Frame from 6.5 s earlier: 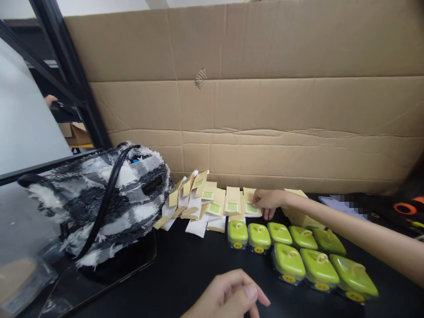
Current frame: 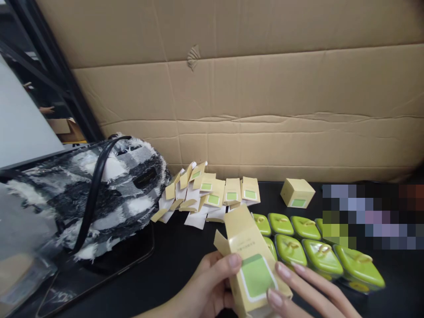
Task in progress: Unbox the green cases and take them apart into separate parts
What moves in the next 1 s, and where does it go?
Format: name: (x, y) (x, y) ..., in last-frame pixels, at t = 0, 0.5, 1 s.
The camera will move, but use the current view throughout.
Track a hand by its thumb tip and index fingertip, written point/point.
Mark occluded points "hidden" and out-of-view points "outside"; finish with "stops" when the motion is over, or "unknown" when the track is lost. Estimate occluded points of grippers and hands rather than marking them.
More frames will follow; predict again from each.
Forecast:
tan carton with green label: (253, 269) (262, 277) hidden
left hand: (242, 254)/(261, 260) (255, 277)/(268, 277) (230, 237)/(254, 273)

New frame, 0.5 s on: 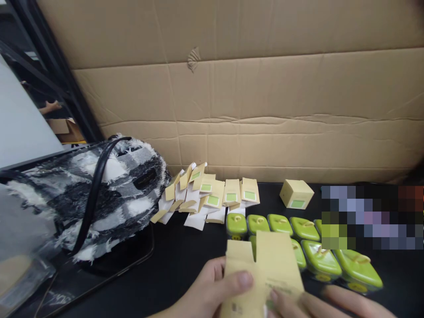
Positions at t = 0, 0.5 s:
left hand: (254, 278)/(268, 279) (230, 238)/(254, 275)

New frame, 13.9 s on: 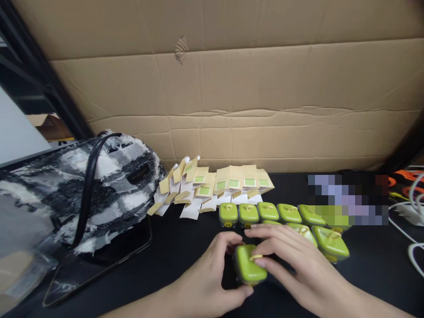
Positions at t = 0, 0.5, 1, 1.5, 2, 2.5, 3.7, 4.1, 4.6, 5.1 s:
green case top with loop: (250, 263) (280, 260) (266, 267) (271, 285) stops
clear case base: (244, 279) (207, 243) (202, 224) hidden hidden hidden hidden hidden hidden hidden
green case top with loop: (228, 211) (228, 211) (228, 211) (224, 214) (228, 198) (282, 196) (290, 197) stops
clear case base: (228, 223) (228, 223) (228, 223) (225, 226) (220, 220) (227, 215) hidden hidden hidden hidden
green case top with loop: (248, 212) (248, 212) (248, 212) (248, 212) (248, 212) (248, 212) (241, 213) (241, 213) (322, 181) (324, 193)
clear case base: (248, 224) (248, 224) (248, 224) (248, 224) (248, 224) (248, 224) (242, 225) (242, 225) (240, 217) (241, 217)
left hand: (250, 293)/(245, 244) (203, 256)/(216, 223) (201, 239)/(208, 210) (226, 231)/(225, 193) (221, 233)/(220, 197) (239, 232)/(238, 194) (240, 230)/(243, 196) (240, 231)/(239, 200) (241, 230)/(240, 200) (242, 235)/(245, 196)
right hand: (260, 258)/(256, 261) (287, 253)/(280, 248) (271, 262)/(264, 261) (224, 215)/(223, 210) (235, 187)/(236, 192) (279, 190)/(285, 194) (239, 209)/(238, 212) (242, 202)/(241, 206) (314, 173)/(321, 179) (289, 188)/(285, 189)

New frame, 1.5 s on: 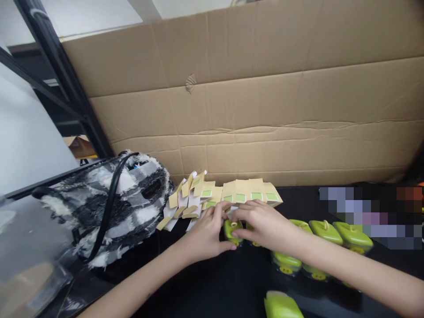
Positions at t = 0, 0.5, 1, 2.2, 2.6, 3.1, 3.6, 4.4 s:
green case top with loop: (233, 230) (235, 212) (292, 211) (300, 212) stops
clear case base: (234, 242) (228, 236) (234, 230) hidden hidden hidden hidden hidden
green case top with loop: (257, 227) (257, 227) (257, 227) (249, 229) (249, 228) (332, 195) (334, 207) (334, 207)
clear case base: (257, 239) (257, 239) (257, 239) (250, 241) (250, 241) (248, 233) (249, 233) hidden
left hand: (235, 248)/(233, 207) (230, 250)/(227, 211) (248, 249)/(245, 208) (250, 247)/(250, 210) (249, 248)/(247, 214) (250, 247)/(248, 215) (252, 253)/(253, 210) (270, 241)/(270, 204)
right hand: (232, 230)/(231, 225) (241, 201)/(243, 206) (289, 204)/(295, 209) (247, 224)/(246, 228) (250, 217)/(249, 221) (324, 186)/(333, 192) (298, 203)/(294, 204) (268, 223)/(270, 224)

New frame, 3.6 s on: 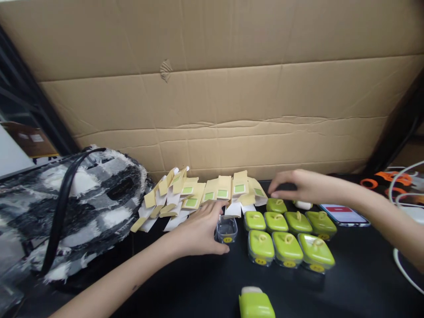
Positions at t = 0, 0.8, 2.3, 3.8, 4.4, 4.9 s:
green case top with loop: (255, 220) (249, 221) hidden (281, 188) stops
green case top with loop: (260, 244) (260, 244) (262, 248) (284, 198) stops
clear case base: (260, 260) (260, 260) (263, 263) (157, 263) (166, 266) hidden
green case top with loop: (276, 221) (276, 221) (276, 221) (276, 221) (274, 219) (207, 267)
clear case base: hidden hidden hidden (270, 232) (272, 230) (212, 281)
left hand: (228, 250)/(232, 207) (247, 236)/(248, 199) (267, 273)/(259, 203) (149, 272)/(164, 230) (162, 276)/(169, 225) (203, 293)/(203, 212)
right hand: (274, 197)/(271, 198) (246, 218)/(248, 220) (266, 234)/(272, 232) (276, 182)/(276, 181) (273, 212)/(278, 216) (210, 253)/(214, 257)

